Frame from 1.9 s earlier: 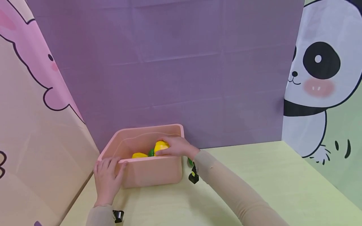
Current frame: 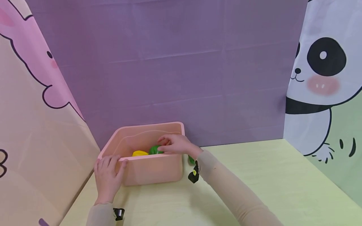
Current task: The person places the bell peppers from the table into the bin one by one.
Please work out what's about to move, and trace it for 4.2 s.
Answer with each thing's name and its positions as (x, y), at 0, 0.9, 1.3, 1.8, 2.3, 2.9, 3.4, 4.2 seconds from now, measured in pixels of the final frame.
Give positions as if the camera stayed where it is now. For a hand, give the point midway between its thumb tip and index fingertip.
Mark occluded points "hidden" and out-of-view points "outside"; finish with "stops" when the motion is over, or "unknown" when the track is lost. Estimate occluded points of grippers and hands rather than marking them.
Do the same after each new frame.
green bell pepper: (192, 160) (192, 160) (192, 160) (195, 156) (195, 156) (195, 155) (195, 156) (202, 158)
right hand: (154, 145) (183, 132) (190, 139) (188, 148) (186, 149) (185, 150) (186, 151) (192, 153)

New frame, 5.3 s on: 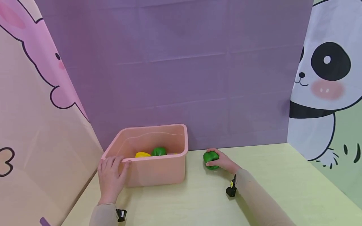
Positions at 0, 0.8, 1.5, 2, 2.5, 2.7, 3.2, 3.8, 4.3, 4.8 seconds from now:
green bell pepper: (212, 160) (211, 160) (211, 160) (213, 159) (214, 155) (214, 153) (212, 150) (212, 148) (214, 145) (215, 142)
right hand: (201, 156) (200, 157) (201, 156) (202, 155) (204, 151) (203, 149) (202, 146) (202, 144) (203, 141) (204, 138)

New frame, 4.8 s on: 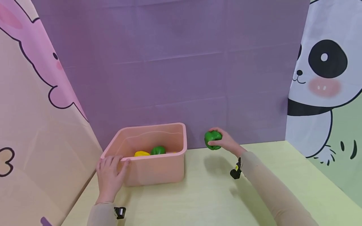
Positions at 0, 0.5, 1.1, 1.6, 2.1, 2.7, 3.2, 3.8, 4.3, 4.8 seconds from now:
green bell pepper: (213, 140) (215, 142) (220, 140) (218, 139) (215, 136) (209, 131) (209, 129) (204, 126) (198, 125) (193, 124)
right hand: (203, 136) (205, 138) (210, 135) (208, 134) (205, 132) (200, 127) (199, 125) (194, 122) (188, 121) (183, 121)

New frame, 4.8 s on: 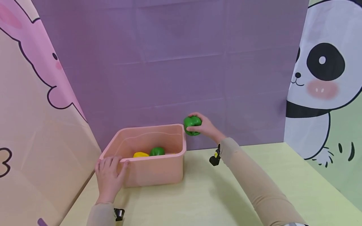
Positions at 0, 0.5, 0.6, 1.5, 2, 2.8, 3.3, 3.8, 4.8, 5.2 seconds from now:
green bell pepper: (193, 126) (188, 126) (187, 126) (179, 125) (174, 130) (171, 134) (170, 137) (170, 138) (170, 147) (170, 148)
right hand: (183, 122) (178, 122) (177, 122) (169, 122) (165, 126) (162, 132) (161, 135) (163, 135) (164, 143) (164, 142)

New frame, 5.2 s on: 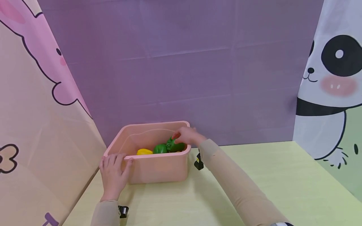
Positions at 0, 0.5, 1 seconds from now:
right hand: (169, 140) (169, 136) (191, 132)

